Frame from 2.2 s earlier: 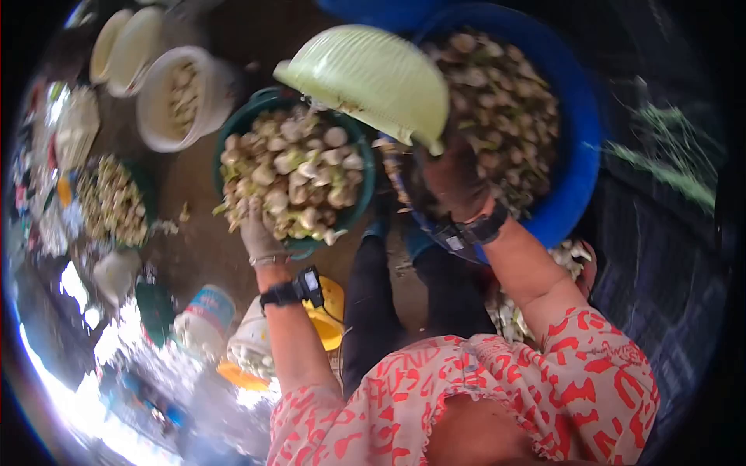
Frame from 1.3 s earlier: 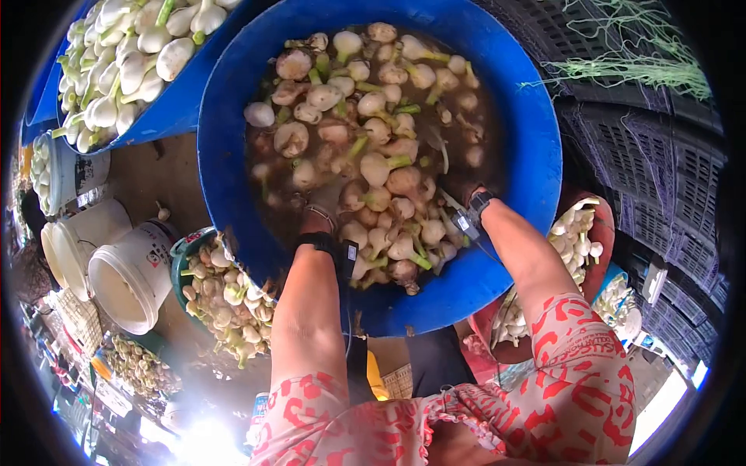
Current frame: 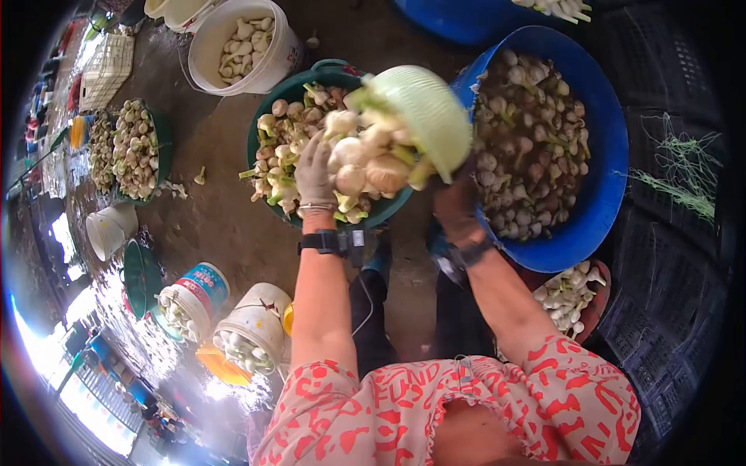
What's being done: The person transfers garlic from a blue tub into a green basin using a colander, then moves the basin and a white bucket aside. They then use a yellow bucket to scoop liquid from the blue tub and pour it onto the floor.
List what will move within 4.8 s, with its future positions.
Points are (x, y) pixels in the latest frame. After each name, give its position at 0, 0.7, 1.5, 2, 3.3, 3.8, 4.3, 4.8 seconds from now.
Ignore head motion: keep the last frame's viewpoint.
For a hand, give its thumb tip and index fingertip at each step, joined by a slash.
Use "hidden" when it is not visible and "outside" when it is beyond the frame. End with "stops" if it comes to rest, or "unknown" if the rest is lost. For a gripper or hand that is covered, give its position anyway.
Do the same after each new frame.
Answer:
pale green colander with handle: (417, 119) (581, 140) (545, 132) (564, 146) (520, 146) hidden hidden hidden
small garlic bulb with stem: (200, 177) (200, 177) (200, 177) (200, 177) (200, 177) (203, 174) (219, 187) (236, 200)
left hand: (327, 148)/(324, 136) (495, 111)/(472, 89) (487, 110)/(470, 92) (544, 125)/(510, 74) (224, 214)/(218, 218) (216, 176)/(206, 167) (207, 193)/(205, 193) (232, 199)/(235, 198)
right hand: (434, 169)/(459, 144) (578, 170)/(588, 170) (540, 162)/(537, 156) (554, 199)/(553, 193) (525, 193)/(533, 190) (329, 165)/(337, 152) (309, 154)/(306, 138) (317, 150)/(315, 133)

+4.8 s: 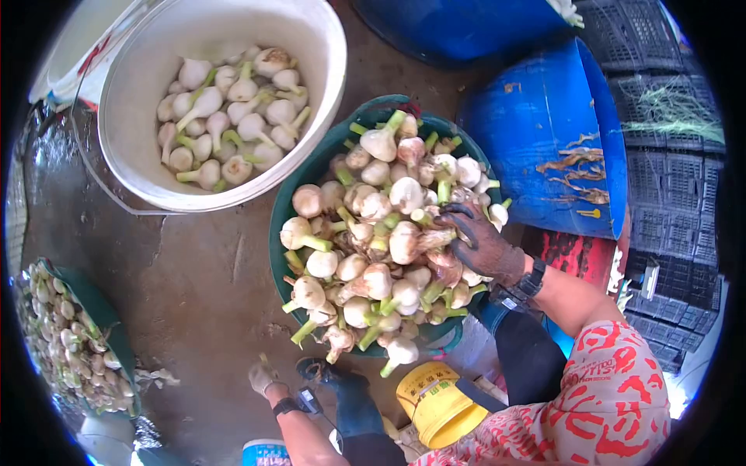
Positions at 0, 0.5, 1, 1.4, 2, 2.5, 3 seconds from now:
white bucket with garlic in water: (221, 103) (220, 89) (233, 79) (228, 78) (225, 76) (298, 24) (309, 61)
left hand: (257, 363)/(259, 360) (291, 132)/(261, 117) (309, 105)/(286, 135) (310, 116)/(283, 125) (305, 111)/(261, 85) (248, 56)/(209, 34) (318, 359)/(308, 365)
right hand: (458, 244)/(443, 220) (461, 147)/(453, 131) (308, 74)/(300, 64) (305, 80)/(297, 74) (292, 5)/outside (393, 41)/(392, 34) (370, 43)/(365, 30)

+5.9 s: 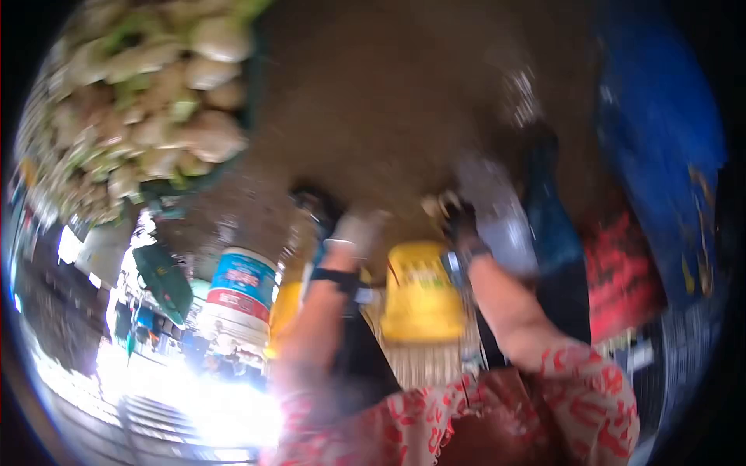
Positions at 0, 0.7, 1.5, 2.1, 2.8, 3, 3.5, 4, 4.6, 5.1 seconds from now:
green basin with red-tied handle: (163, 281) (163, 281) (163, 281) (163, 281) (169, 284) (177, 275) (164, 308) (114, 292) (529, 200) (685, 188)
white garlic bulb: (435, 206) (158, 168) hidden hidden hidden hidden hidden hidden hidden hidden
garlic bulb with green stem: hidden (311, 309) (179, 279) hidden hidden hidden hidden hidden hidden hidden
left hand: (375, 221)/(379, 209) (230, 241)/(237, 222) (294, 317)/(297, 312) (212, 359)/(215, 353) (173, 307)/(178, 299) (187, 291)/(188, 285) (184, 373)/(183, 363) (162, 447)/(156, 424) unknown
right hand: (448, 201)/(449, 199) (227, 233)/(220, 142) (205, 268)/(179, 239) (237, 348)/(243, 330) (192, 361)/(202, 359) (187, 361)/(198, 361) (170, 362)/(176, 355) outside (448, 369)/(433, 361) unknown

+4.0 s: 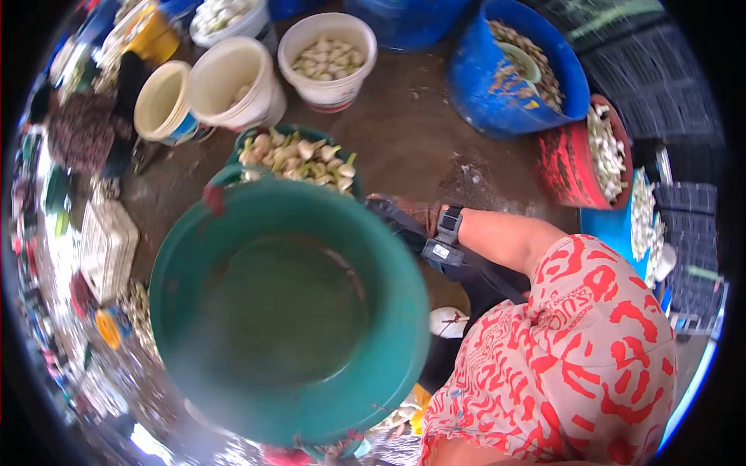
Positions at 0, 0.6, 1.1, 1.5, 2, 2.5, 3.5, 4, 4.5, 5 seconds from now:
pale green colander with handle: (519, 63) (519, 63) (515, 53) (551, 43) (501, 67) (515, 55) (534, 35) (517, 67) (525, 51) (517, 40)
green basin with red-tied handle: (289, 309) (420, 151) (458, 109) stops
left hand: (329, 432)/(321, 421) (338, 149)/(333, 138) (487, 33)/(467, 31) (473, 35)/(462, 29) (476, 34)/(465, 28) (481, 31)/(464, 27) (486, 51)/(471, 52) (489, 56)/(473, 50) (490, 55)/(474, 49) (439, 37)/(426, 43)
right hand: (376, 218)/(366, 208) (479, 226)/(476, 235) (518, 64)/(514, 71) (551, 59)/(558, 62) (504, 77)/(505, 82) (526, 74)/(521, 76) (550, 55)/(550, 58) (527, 83)/(527, 82) (535, 63)/(531, 66) (536, 60)/(538, 50)

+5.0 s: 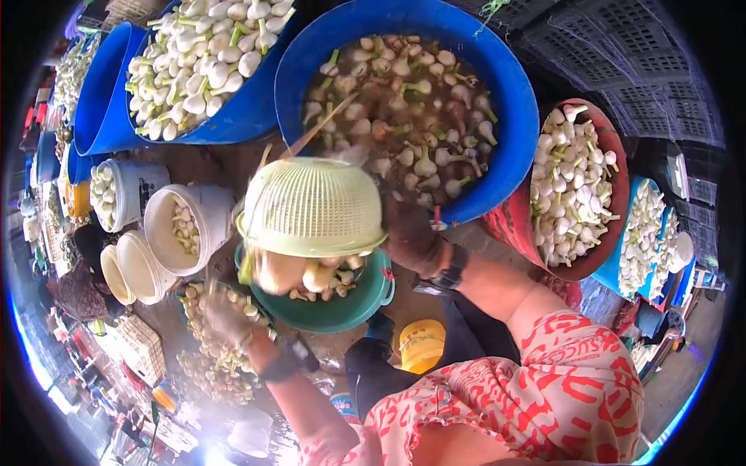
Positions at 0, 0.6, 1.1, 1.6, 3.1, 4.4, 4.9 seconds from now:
pale green colander with handle: (311, 207) (419, 53) (380, 81) (384, 98) (397, 123) (431, 60) (398, 132)
left hand: (209, 292)/(212, 280) (315, 154)/(293, 157) (315, 157)/(296, 161) (311, 148)/(292, 154) (325, 155)/(292, 167) (316, 186)/(293, 186) (337, 164)/(301, 175)
right hand: (370, 211)/(376, 176) (430, 83)/(444, 74) (387, 101)/(388, 105) (404, 126)/(399, 131) (406, 136)/(406, 144) (452, 92)/(455, 86) (411, 145)/(410, 139)

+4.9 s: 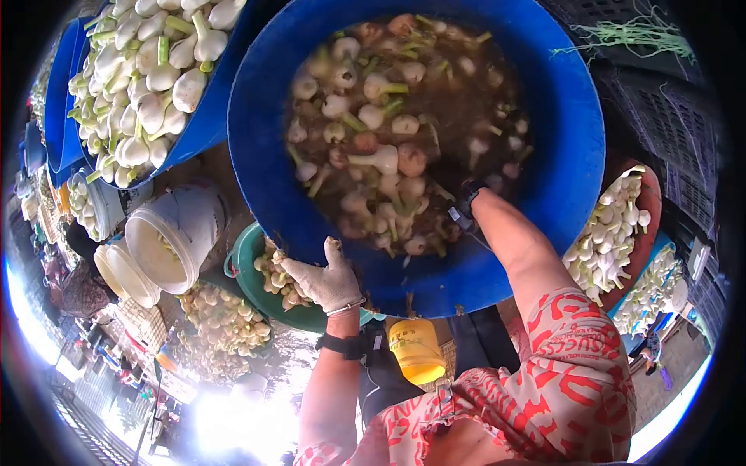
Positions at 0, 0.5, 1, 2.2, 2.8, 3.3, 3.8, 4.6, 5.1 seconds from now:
pale green colander with handle: (414, 151) (387, 159) (309, 366) (386, 72) (393, 164) (306, 343) (501, 98) (379, 153) (393, 297)
left hand: (327, 242)/(281, 254) (324, 242)/(279, 254) (234, 409)/(245, 362) (321, 243)/(274, 250) (312, 242)/(278, 238) (269, 357)/(267, 333) (332, 243)/(277, 257) (327, 247)/(280, 256) (239, 339)/(252, 300)
right hand: (429, 174)/(429, 162) (418, 202)/(412, 198) (373, 366)/(368, 346) (408, 102)/(406, 102) (419, 212)/(410, 210) (366, 347)/(375, 319) (528, 137)/(537, 118) (406, 182)/(405, 187) (409, 337)/(408, 305)

